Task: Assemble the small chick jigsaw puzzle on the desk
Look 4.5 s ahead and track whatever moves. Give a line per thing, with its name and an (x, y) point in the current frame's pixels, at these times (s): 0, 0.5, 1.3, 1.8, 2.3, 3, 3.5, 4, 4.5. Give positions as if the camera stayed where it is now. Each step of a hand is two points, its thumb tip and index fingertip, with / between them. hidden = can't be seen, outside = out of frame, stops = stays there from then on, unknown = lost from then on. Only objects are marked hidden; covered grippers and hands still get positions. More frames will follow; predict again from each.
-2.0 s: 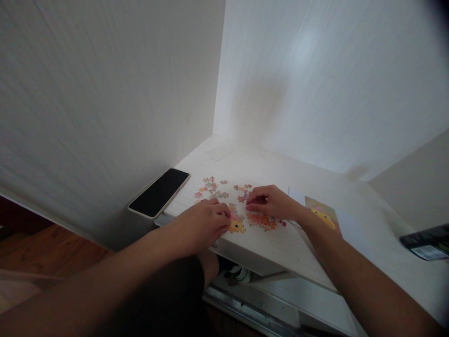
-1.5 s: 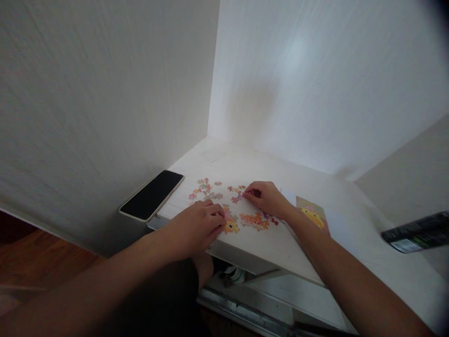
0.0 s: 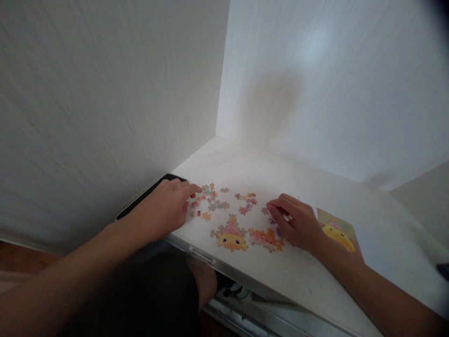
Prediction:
gray-beige puzzle piece: hidden (281, 211) (281, 211) (282, 210) (250, 233) (243, 232) (245, 234) stops
left hand: (187, 203)/(201, 196) (202, 208)/(206, 204) (209, 212)/(211, 206) (219, 229)/(225, 224) (235, 264)/(242, 255) (233, 261)/(239, 249) (232, 259)/(238, 247) (243, 269)/(244, 242) (181, 210)/(191, 203)
right hand: (270, 211)/(267, 213) (288, 194)/(287, 199) (292, 214)/(290, 210) (292, 216)/(287, 215) (254, 231)/(253, 231) (247, 235)/(242, 236) (254, 242)/(245, 244) (258, 242)/(246, 239) (263, 234)/(254, 230)

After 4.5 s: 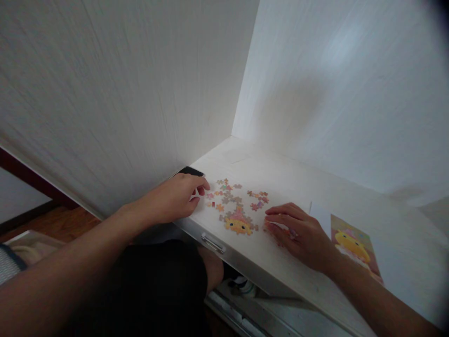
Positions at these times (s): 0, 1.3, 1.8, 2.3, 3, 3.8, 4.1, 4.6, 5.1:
puzzle piece with dark red edge: (211, 204) (212, 208) (219, 204) (245, 209) (260, 233) (261, 237) (259, 238) stops
left hand: (199, 196)/(207, 192) (213, 208)/(218, 211) (222, 210)/(223, 209) (247, 211)/(243, 209) (257, 237)/(262, 241) (260, 244)/(254, 247) (250, 233)/(255, 230) (256, 252)/(259, 251) (255, 245)/(261, 243)
right hand: (273, 227)/(264, 222) (273, 232)/(266, 217) (273, 233)/(266, 222) (272, 235)/(265, 225) (275, 244)/(266, 237) (275, 247)/(270, 247) stops

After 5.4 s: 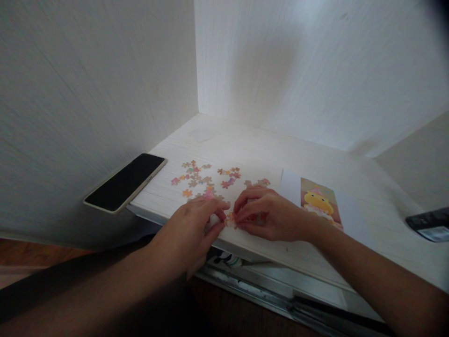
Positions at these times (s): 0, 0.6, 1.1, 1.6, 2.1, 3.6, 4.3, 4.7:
orange puzzle piece: hidden (264, 215) (264, 215) (263, 216) (253, 202) (251, 209) stops
left hand: (222, 223)/(230, 215) (214, 214)/(219, 204) (233, 257)/(243, 235) (232, 250)/(241, 228) (236, 256)/(243, 234) (237, 259)/(245, 234) (183, 185)/(192, 182) (184, 196)/(189, 199)
right hand: (243, 227)/(236, 229) (249, 199)/(244, 196) (263, 184)/(260, 184) (266, 220)/(263, 218) (257, 203)/(256, 204) (265, 172)/(260, 171) (266, 179)/(259, 182) (265, 176)/(260, 179)

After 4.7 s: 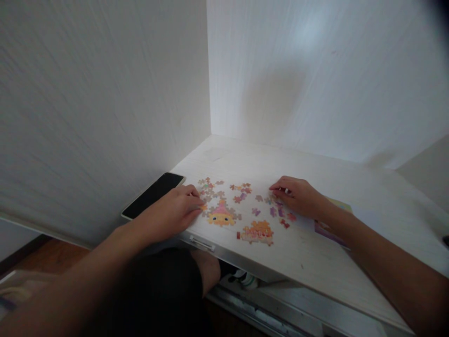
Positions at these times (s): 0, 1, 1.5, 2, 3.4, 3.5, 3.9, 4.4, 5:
yellow chick head puzzle section: (221, 216) (221, 216) (221, 216) (221, 216) (221, 216) (221, 216) (221, 216) (221, 216) (234, 214)
orange and pink chick body puzzle section: (257, 233) (257, 233) (257, 233) (257, 233) (257, 233) (257, 233) (257, 233) (254, 231) (257, 222)
puzzle piece with dark red edge: (240, 235) (240, 235) hidden hidden hidden hidden hidden (248, 242) (260, 240)
yellow-orange puzzle piece: (203, 207) (225, 209) (248, 219) (248, 222) (252, 223) (251, 224) (253, 224) (246, 223) (251, 222)
left hand: (201, 210)/(205, 212) (227, 212)/(226, 212) (248, 223)/(246, 223) (251, 229)/(245, 225) (249, 247)/(254, 232) (249, 247)/(253, 231) (254, 255)/(254, 230) (216, 213)/(228, 205) (233, 225)/(235, 221)
right hand: (276, 191)/(271, 193) (261, 220)/(259, 217) (258, 240)/(255, 228) (258, 242)/(255, 227) (258, 240)/(257, 228) (258, 240)/(258, 231) (259, 241)/(259, 234) (262, 230)/(255, 231) (265, 220)/(259, 220)

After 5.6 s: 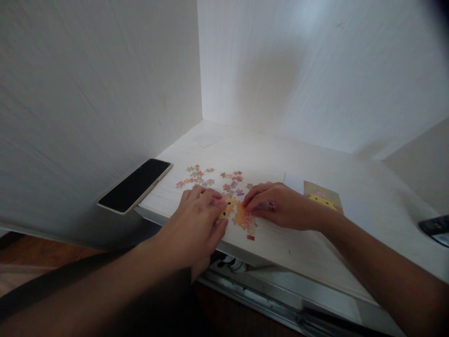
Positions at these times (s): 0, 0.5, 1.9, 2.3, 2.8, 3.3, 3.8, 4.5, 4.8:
yellow chick head puzzle section: (225, 208) (227, 210) (231, 212) (232, 211) (233, 211) (232, 211) (233, 211) (225, 205) (227, 198)
orange and pink chick body puzzle section: (245, 218) (245, 214) (246, 213) (245, 213) (244, 214) (244, 214) (244, 214) (233, 221) (233, 215)
puzzle piece with dark red edge: (250, 236) (251, 233) (259, 230) hidden hidden hidden (257, 229) (226, 234) hidden
left hand: (227, 220)/(230, 211) (227, 229)/(231, 210) (234, 232)/(237, 215) (234, 233)/(237, 215) (236, 232)/(238, 213) (234, 232)/(238, 214) (235, 231)/(238, 216) (218, 215)/(224, 208) (230, 230)/(231, 204)
right hand: (252, 213)/(246, 219) (247, 222)/(239, 208) (244, 222)/(238, 210) (244, 219)/(238, 214) (246, 220)/(244, 219) (247, 220)/(241, 216) (246, 220)/(241, 220) (248, 216)/(236, 213) (256, 192)/(248, 191)

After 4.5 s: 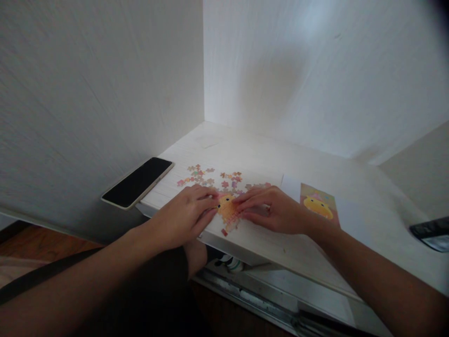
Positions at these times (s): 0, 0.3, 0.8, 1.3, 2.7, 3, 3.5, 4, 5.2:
orange and pink chick body puzzle section: (231, 218) (231, 213) (220, 213) stops
puzzle piece with dark red edge: (224, 231) hidden hidden hidden (199, 213) stops
pale pink puzzle piece: hidden hidden hidden (273, 217) (230, 196) (234, 205) (229, 217) (224, 217) (224, 217)
pink and yellow puzzle piece: hidden hidden hidden hidden hidden hidden hidden (238, 193) (211, 186)
left hand: (217, 212)/(223, 206) (228, 227)/(229, 202) (215, 219)/(226, 204) (215, 218)/(225, 205) (233, 310)/(230, 314) (222, 311)/(216, 313) (226, 296)/(228, 295) (215, 232)/(225, 212) (215, 192)/(215, 187)
right hand: (245, 214)/(235, 211) (254, 192)/(247, 191) (267, 171)/(262, 170) (276, 218)/(275, 205) (232, 202)/(232, 198) (237, 210)/(237, 207) (233, 219)/(231, 216) (240, 194)/(241, 190) (214, 189)/(216, 184)

